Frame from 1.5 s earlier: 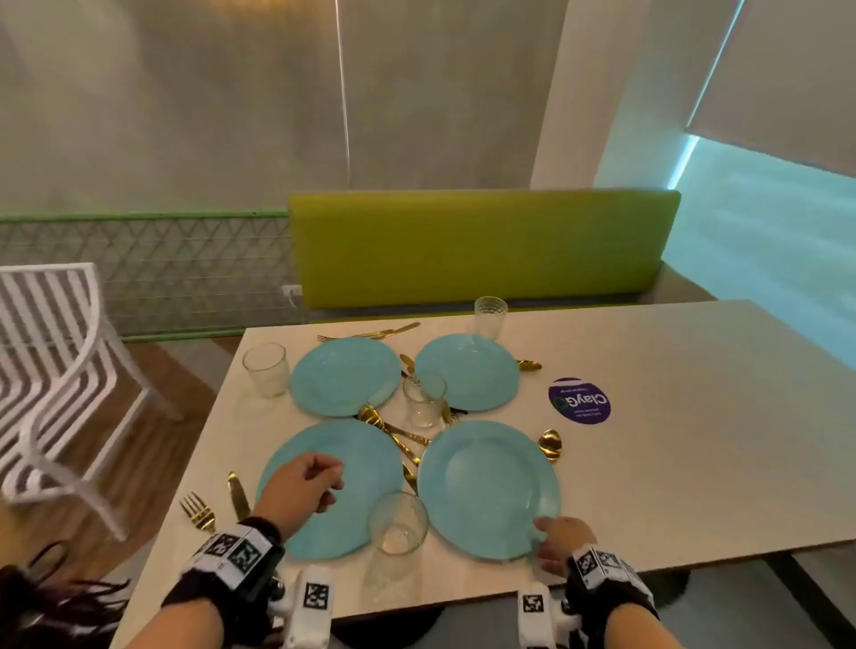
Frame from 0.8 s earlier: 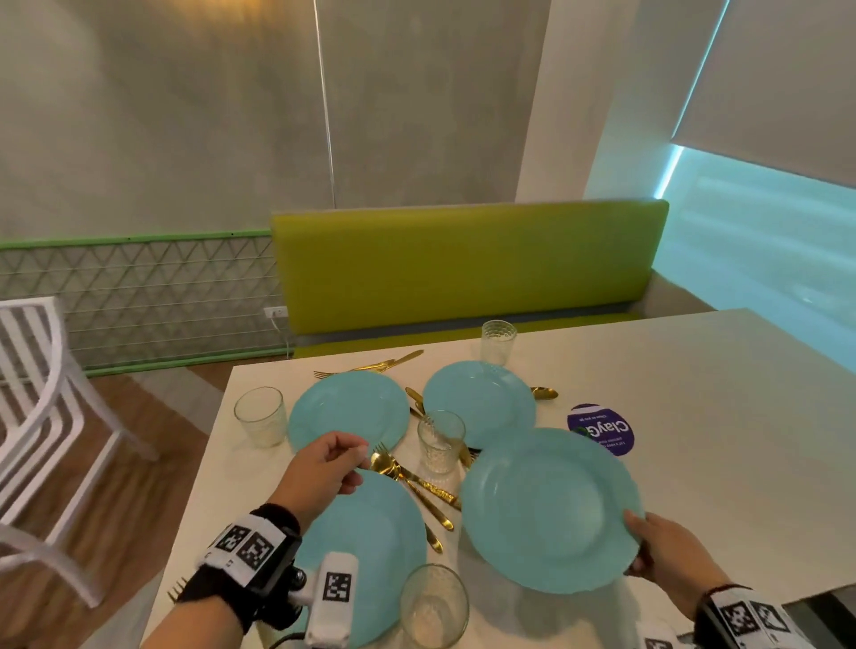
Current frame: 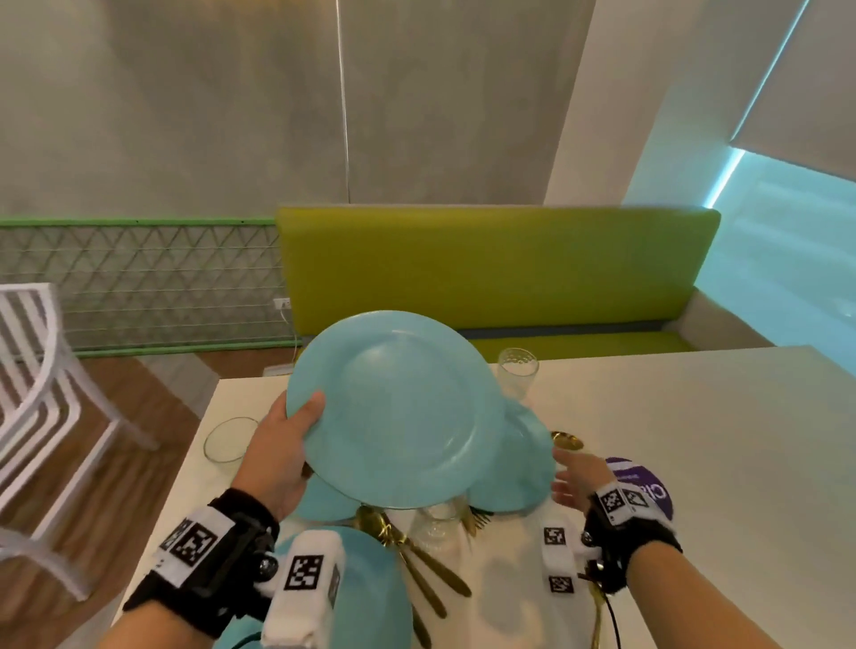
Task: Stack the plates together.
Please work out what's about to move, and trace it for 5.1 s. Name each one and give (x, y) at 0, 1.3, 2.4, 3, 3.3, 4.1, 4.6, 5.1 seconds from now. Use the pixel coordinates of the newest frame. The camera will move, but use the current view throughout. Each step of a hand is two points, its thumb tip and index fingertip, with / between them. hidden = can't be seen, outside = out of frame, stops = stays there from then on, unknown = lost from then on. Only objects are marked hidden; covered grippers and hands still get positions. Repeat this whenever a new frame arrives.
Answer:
turquoise plate: (396, 408) (375, 409) (228, 398) (206, 424) (208, 430) (235, 437) (204, 476) (107, 453)
turquoise plate: (506, 458) (514, 390) hidden hidden hidden hidden hidden hidden
turquoise plate: (325, 498) (325, 498) (321, 473) (333, 457) (337, 442) (296, 426) hidden hidden
left hand: (321, 389)/(331, 374) (286, 384)/(303, 372) (151, 410)/(144, 384) (121, 433)/(126, 412) (120, 439)/(126, 419) (125, 448)/(126, 428) (98, 499)/(109, 478) outside
right hand: (546, 451)/(546, 462) (579, 396)/(563, 399) (360, 444)/(373, 434) (380, 478)/(383, 452) (384, 453)/(391, 442) (395, 372)/(376, 372) (338, 439)/(329, 470) (384, 558)/(402, 527)

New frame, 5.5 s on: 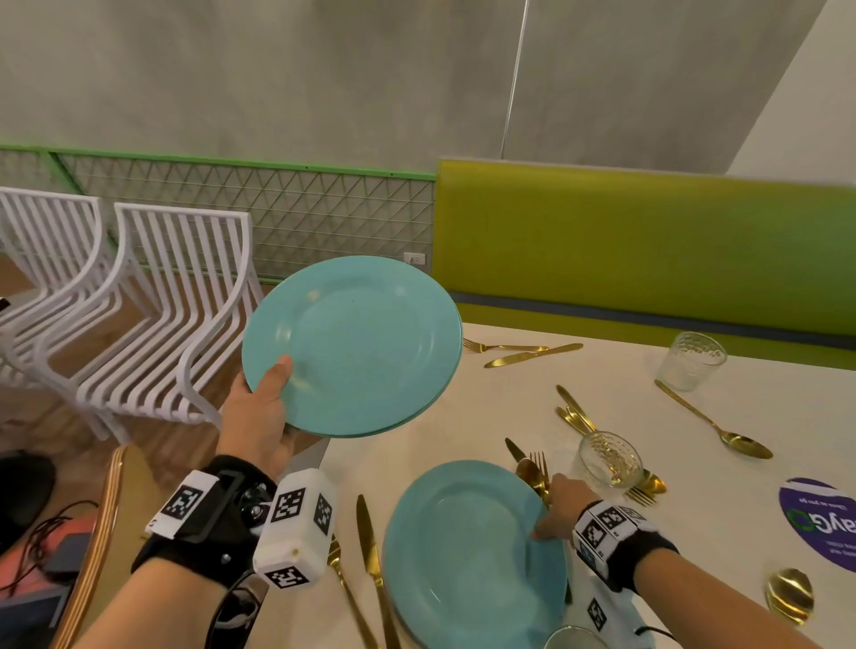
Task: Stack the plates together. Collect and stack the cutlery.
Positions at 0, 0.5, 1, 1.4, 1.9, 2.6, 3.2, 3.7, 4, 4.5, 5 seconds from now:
turquoise plate: (352, 345) (369, 348) (389, 344) (418, 374) (443, 415) (458, 480) (453, 483) (427, 481) (421, 482) (408, 486) (403, 482)
turquoise plate: (473, 558) (473, 549) (501, 477) (484, 388) hidden hidden hidden hidden hidden hidden hidden
gold fork: (350, 597) (350, 597) (350, 597) (350, 597) (350, 597) (350, 597) (329, 591) (359, 609) (387, 627) (383, 647) (436, 577)
gold knife: (376, 575) (376, 575) (376, 575) (376, 575) (376, 575) (376, 575) (351, 596) (376, 619) (405, 629) (420, 635) (422, 611)
left hand: (286, 358)/(273, 346) (306, 356)/(298, 339) (320, 350)/(314, 333) (349, 366)/(347, 351) (373, 405)/(367, 394) (338, 488)/(335, 487) (365, 616)/(396, 596) (400, 646)/(411, 638) outside/(441, 648) outside (453, 557)/(464, 555)
right hand: (530, 531)/(551, 490) (528, 510)/(542, 507) (548, 406)/(555, 426) (558, 346)/(546, 359) (537, 364)/(511, 382) (503, 442)/(496, 444) (494, 448)/(489, 453) (469, 448)/(462, 452) (466, 453)/(468, 460) (465, 471)/(482, 455) (473, 462)/(472, 457)

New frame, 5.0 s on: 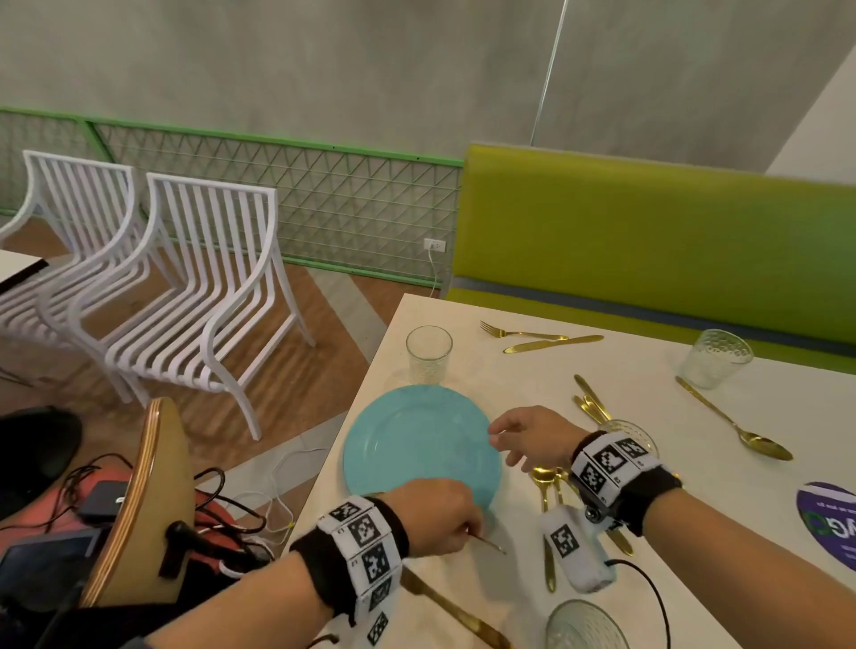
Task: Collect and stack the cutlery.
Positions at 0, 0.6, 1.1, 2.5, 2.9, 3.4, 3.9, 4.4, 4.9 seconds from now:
gold fork: (461, 529) (503, 402) (535, 406) (515, 425) (508, 432) hidden hidden hidden hidden
gold spoon: (546, 522) (546, 522) (546, 522) (500, 419) (502, 429) (549, 391) hidden hidden hidden
gold fork: (562, 508) (562, 508) (562, 508) (577, 493) (570, 505) (568, 398) hidden hidden hidden
left hand: (468, 526)/(477, 526) (530, 419)/(535, 419) (520, 390)/(537, 407) (500, 410)/(510, 423) (504, 419)/(513, 431) (541, 376)/(558, 394) (563, 359)/(577, 374) (557, 369)/(560, 379) (565, 369)/(568, 380)
right hand: (491, 439)/(489, 435) (556, 443)/(543, 447) (553, 476)/(553, 477) (532, 471)/(550, 477) (560, 495)/(570, 496) (545, 393)/(556, 410) (678, 383)/(689, 389) (619, 433)/(625, 436) (633, 441)/(638, 440)

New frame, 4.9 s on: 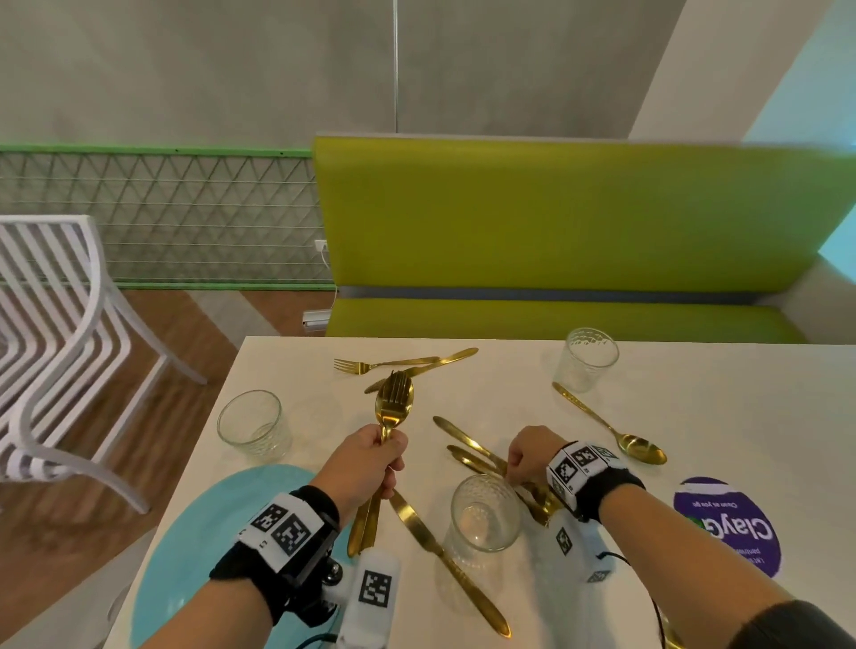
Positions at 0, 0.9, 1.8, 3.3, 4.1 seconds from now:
gold spoon: (506, 479) (417, 385) hidden hidden hidden
gold fork: (498, 487) (498, 487) (496, 481) (366, 440) hidden
gold spoon: (610, 427) (610, 427) (610, 427) (600, 418) (492, 406)
bunch of gold forks and spoons: (381, 455) (395, 423) (357, 439) (370, 440) (368, 444)
left hand: (403, 431)/(408, 445) (409, 394)/(419, 405) (374, 418)/(377, 438) (384, 425)/(394, 435) (381, 420)/(395, 438)
right hand: (507, 480)/(515, 473) (429, 401)/(428, 396) (505, 469)/(511, 477) (617, 436)/(615, 440) (502, 402)/(497, 410)

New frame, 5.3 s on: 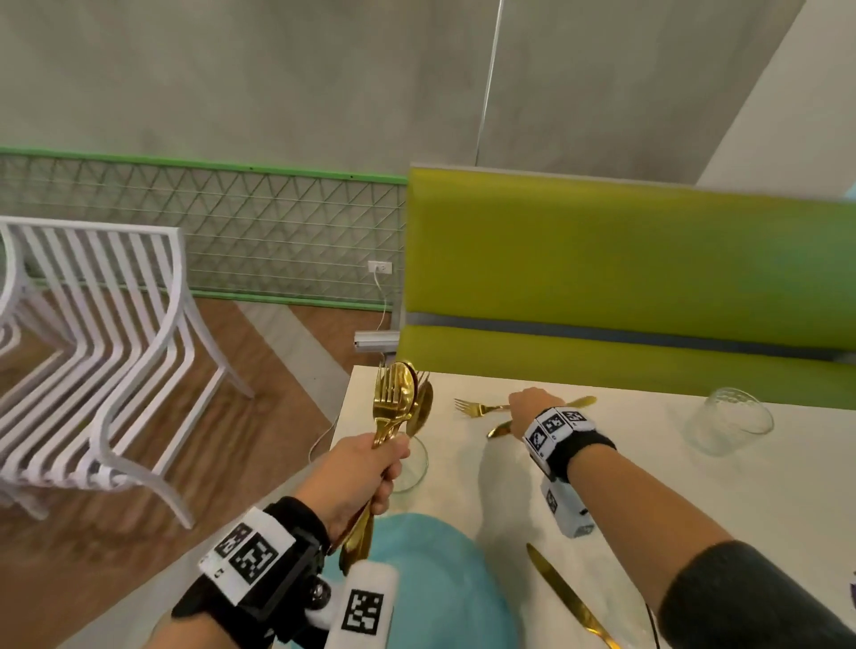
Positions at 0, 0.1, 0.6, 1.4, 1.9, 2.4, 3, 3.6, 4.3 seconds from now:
gold fork: (506, 407) (504, 407) (504, 410) (625, 395) outside hidden hidden hidden hidden
gold spoon: outside outside outside outside outside outside outside (697, 579) hidden
bunch of gold forks and spoons: (383, 452) (385, 443) (392, 446) (517, 452) (758, 615) outside outside (697, 604) (545, 646)
left hand: (405, 436)/(410, 457) (408, 432)/(407, 449) (414, 435)/(415, 445) (542, 437)/(555, 444) (775, 588)/(823, 635) (791, 635)/outside (765, 642)/outside (713, 600)/(749, 608) outside
right hand: (519, 417)/(518, 413) (510, 414)/(511, 408) (505, 408)/(505, 399) (612, 396)/(624, 394) (778, 622)/(819, 644) outside outside (691, 562)/(737, 613) outside

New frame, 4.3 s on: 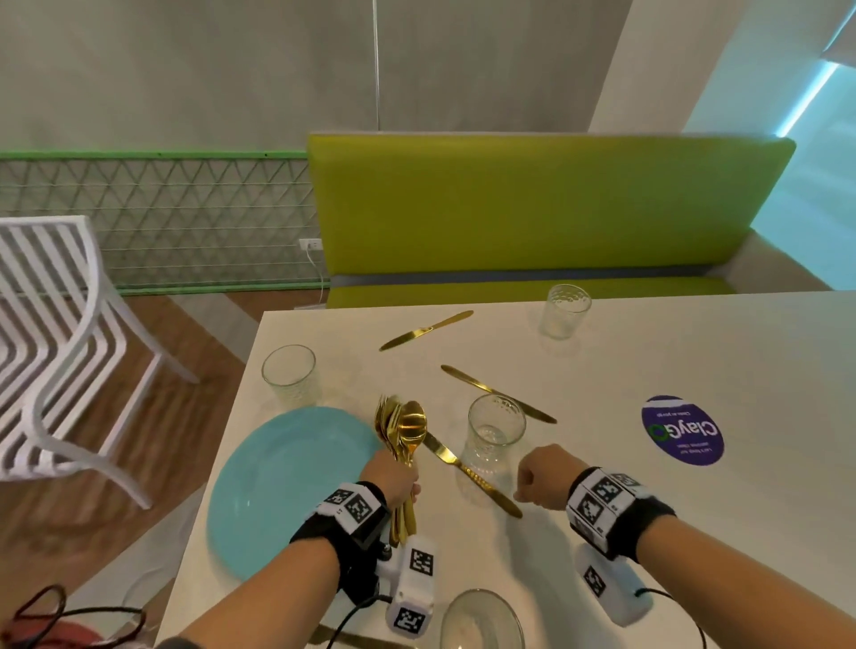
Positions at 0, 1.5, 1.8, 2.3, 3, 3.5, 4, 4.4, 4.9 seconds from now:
gold knife: (465, 470) (523, 507) (519, 500) (503, 468) (432, 354) (390, 378) (409, 384) (395, 390) (403, 385)
gold knife: (499, 395) (499, 395) (499, 395) (499, 395) (499, 395) (494, 398) (501, 399) (500, 400) (522, 414)
bunch of gold forks and spoons: (401, 466) (422, 474) (430, 477) stops
left hand: (411, 473)/(413, 470) (423, 479)/(402, 465) (421, 474)/(409, 473) (428, 460)/(410, 479) (425, 344)/(435, 358) (399, 361)/(406, 368) (417, 371)/(424, 373) (403, 375)/(410, 377) (412, 372)/(420, 373)
right hand: (512, 491)/(524, 494) (550, 536)/(571, 533) (547, 532)/(566, 528) (526, 504)/(544, 502) (458, 383)/(475, 387) (520, 395)/(524, 398) (510, 392)/(513, 385) (504, 394)/(503, 396) (529, 418)/(529, 413)

